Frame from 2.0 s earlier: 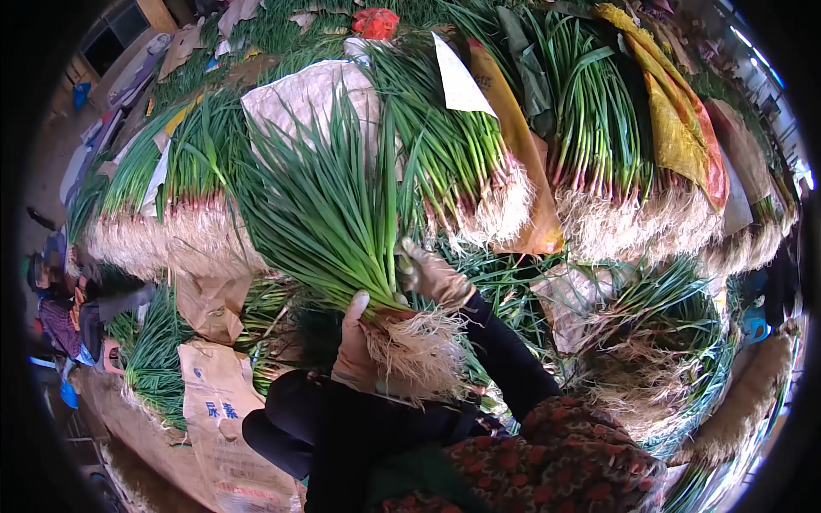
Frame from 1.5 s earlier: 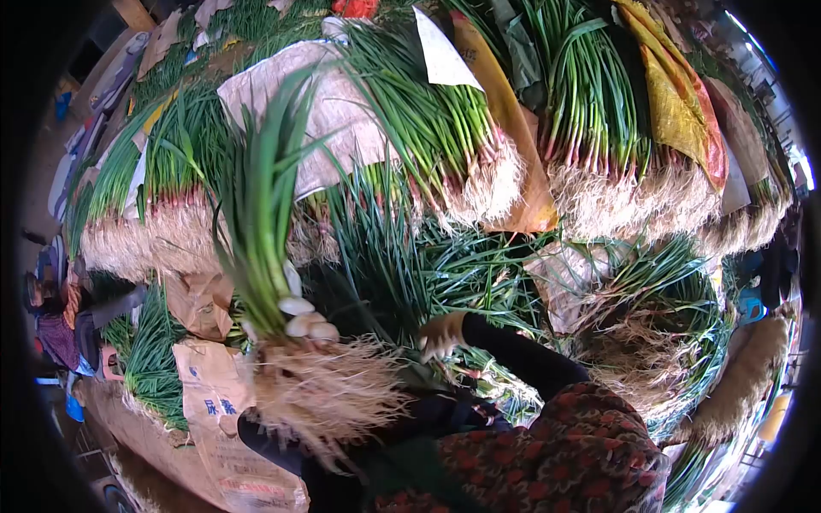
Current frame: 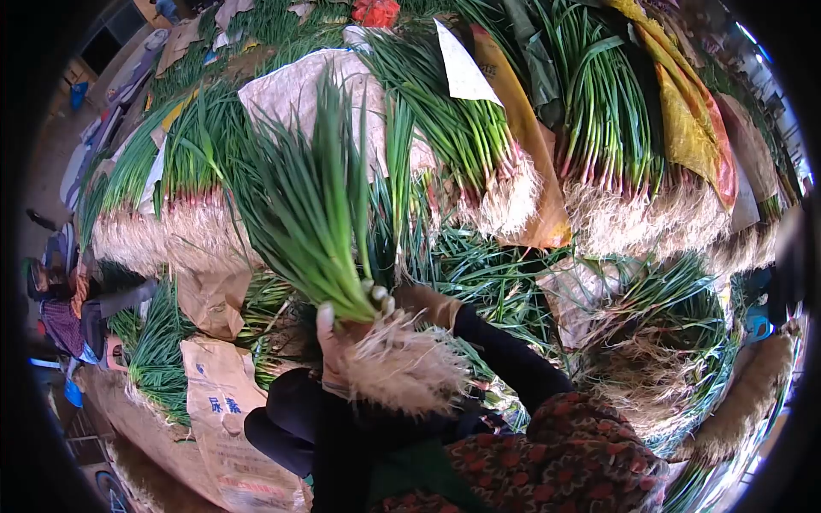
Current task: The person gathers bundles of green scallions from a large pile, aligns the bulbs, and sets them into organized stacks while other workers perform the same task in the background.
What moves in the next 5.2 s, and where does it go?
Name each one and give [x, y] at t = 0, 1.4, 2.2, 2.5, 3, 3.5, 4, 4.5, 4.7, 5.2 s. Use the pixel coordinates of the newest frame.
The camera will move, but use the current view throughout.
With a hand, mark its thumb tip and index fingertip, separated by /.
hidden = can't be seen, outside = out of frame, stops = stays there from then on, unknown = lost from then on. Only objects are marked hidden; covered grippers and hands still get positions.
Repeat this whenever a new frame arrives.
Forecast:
large bunch of green scallions: [337, 269] [312, 272] [319, 268] [288, 246] hidden hidden [181, 480] [216, 466] [237, 453] [237, 453]
left hand: [329, 300]/[369, 280] [330, 296]/[372, 276] [340, 291]/[358, 289] [276, 312]/[293, 290] outside/[197, 511] outside [236, 453]/[240, 445] [281, 472]/[269, 478] [267, 453]/[256, 455] [185, 290]/[192, 247]
right hand: [397, 307]/[395, 303] [461, 334]/[452, 322] [439, 316]/[418, 304] [462, 391]/[456, 396] [444, 323]/[438, 305] [217, 370]/[206, 363] [481, 293]/[484, 281] [502, 328]/[506, 315] [470, 321]/[476, 307] [490, 162]/[498, 144]

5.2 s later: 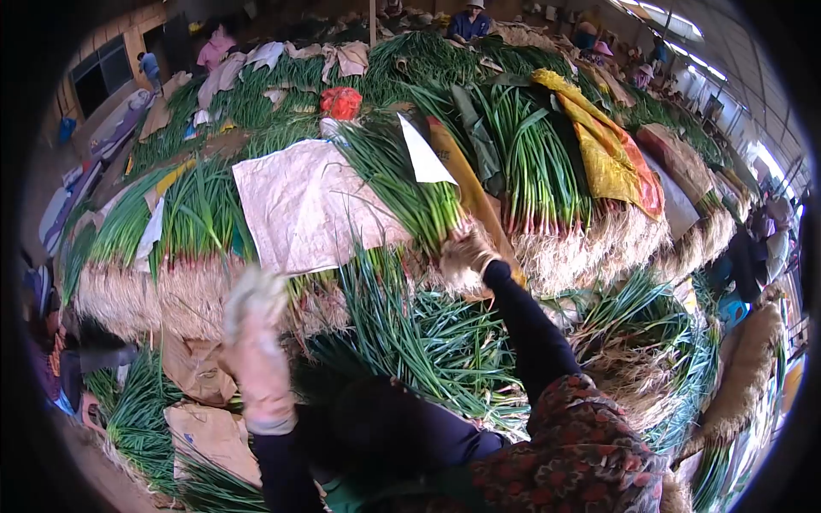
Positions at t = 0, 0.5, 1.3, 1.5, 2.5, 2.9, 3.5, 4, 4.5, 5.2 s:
bunch of green scallions: hidden hidden hidden hidden [366, 290] [385, 311] [379, 300] [392, 308] [345, 311] [366, 306]
left hand: [252, 299]/[254, 271] [356, 314]/[361, 305] [353, 317]/[356, 303] [362, 317]/[366, 304] [379, 345]/[390, 337] [397, 348]/[406, 349] [389, 345]/[403, 343] [405, 351]/[407, 363] [364, 331]/[383, 320] [391, 335]/[393, 335]
right hand: [456, 233]/[461, 218] [433, 293]/[426, 271] [430, 356]/[422, 341] [408, 323]/[410, 312] [407, 332]/[402, 331] [409, 333]/[407, 331] [412, 302]/[408, 305] [391, 338]/[389, 339] [427, 334]/[420, 324] [423, 329]/[417, 328]

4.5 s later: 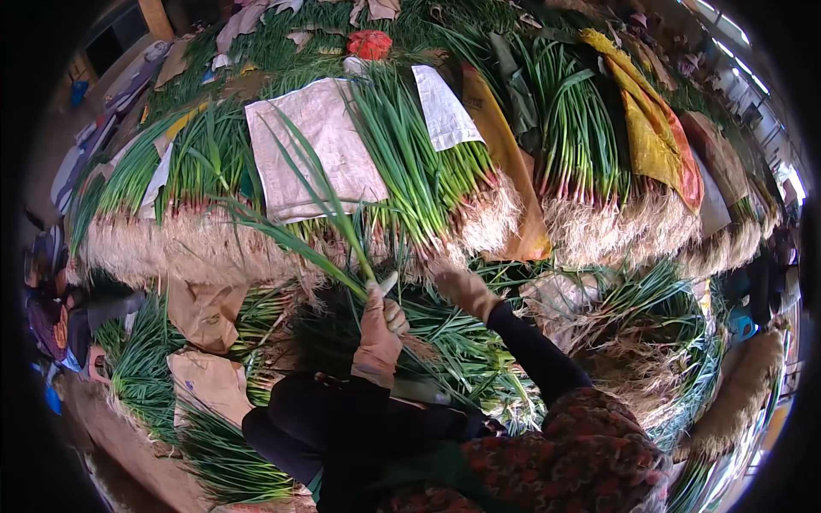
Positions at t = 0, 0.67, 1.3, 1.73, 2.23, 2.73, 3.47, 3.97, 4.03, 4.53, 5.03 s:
bunch of green scallions: [353, 263] [376, 258] [396, 273] [381, 263] [387, 261] [395, 269] [368, 267] [356, 260] [352, 261] [368, 268] [365, 261]
single pale-stemmed scallion: hidden hidden [435, 216] [432, 214] [688, 239] hidden hidden hidden hidden hidden hidden
left hand: [371, 287]/[393, 275] [401, 292]/[403, 292] [419, 306]/[413, 305] [398, 296]/[399, 296] [413, 289]/[417, 297] [414, 302]/[425, 305] [392, 295]/[406, 303] [388, 286]/[391, 282] [388, 289]/[388, 284] [398, 298]/[394, 294] [392, 294]/[386, 288]
right hand: [440, 293]/[434, 281] [436, 289]/[430, 286] [441, 271]/[441, 280] [458, 270]/[455, 269] [672, 282]/[664, 278] [539, 295]/[525, 289] [394, 287]/[392, 285] [413, 270]/[414, 262] [408, 281]/[408, 272] [395, 279]/[393, 282] [408, 310]/[406, 307]

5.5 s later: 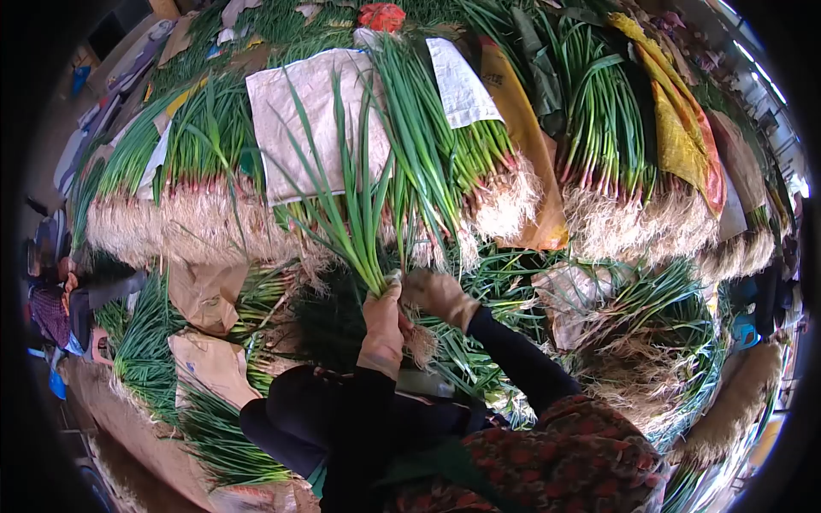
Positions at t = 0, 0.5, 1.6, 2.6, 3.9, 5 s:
left hand: [398, 281]/[397, 280] [403, 288]/[400, 284] [409, 287]/[414, 286] [410, 286]/[407, 284] [402, 278]/[403, 270] [397, 277]/[402, 273]
right hand: [409, 291]/[410, 284] [399, 266]/[400, 267] [418, 252]/[412, 262] [408, 264]/[410, 265] [428, 291]/[433, 286] [459, 246]/[465, 241]

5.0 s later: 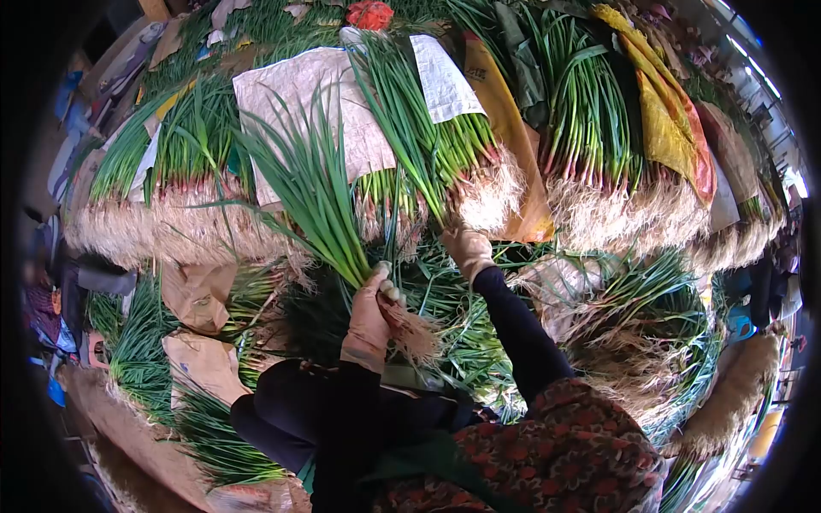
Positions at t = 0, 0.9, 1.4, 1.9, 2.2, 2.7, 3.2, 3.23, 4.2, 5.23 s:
bunch of green scallions: [337, 241] [374, 247] [366, 246] [358, 240] [367, 243] [336, 237] [332, 237] [332, 236] [355, 244] [348, 240]
left hand: [379, 270]/[384, 266] [399, 282]/[412, 281] [394, 281]/[406, 284] [395, 274]/[405, 272] [401, 279]/[406, 278] [373, 267]/[389, 257] [375, 268]/[384, 261] [378, 269]/[386, 261] [392, 274]/[400, 274] [389, 269]/[401, 267]
right hand: [443, 240]/[450, 235] [417, 246]/[406, 254] [418, 253]/[412, 259] [419, 291]/[410, 279] [404, 254]/[401, 266] [462, 183]/[465, 174] [442, 198]/[451, 191] [439, 187]/[451, 182] [410, 237]/[408, 248] [421, 284]/[409, 286]

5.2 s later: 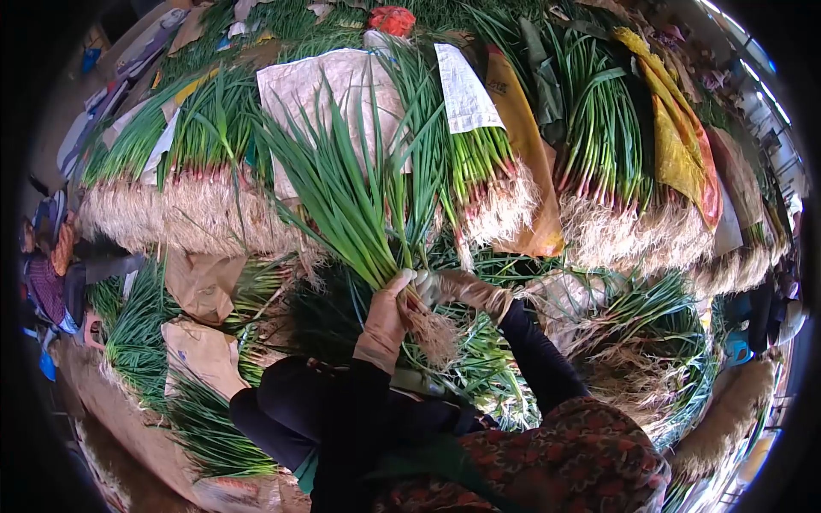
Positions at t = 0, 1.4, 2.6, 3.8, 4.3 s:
left hand: [405, 272]/[415, 272] [403, 279]/[407, 280] [390, 271]/[402, 260] [407, 284]/[413, 289] [397, 278]/[404, 276]
right hand: [435, 289]/[422, 290] [428, 253]/[423, 263] [458, 305]/[458, 296] [442, 261]/[435, 270] [466, 254]/[464, 250]

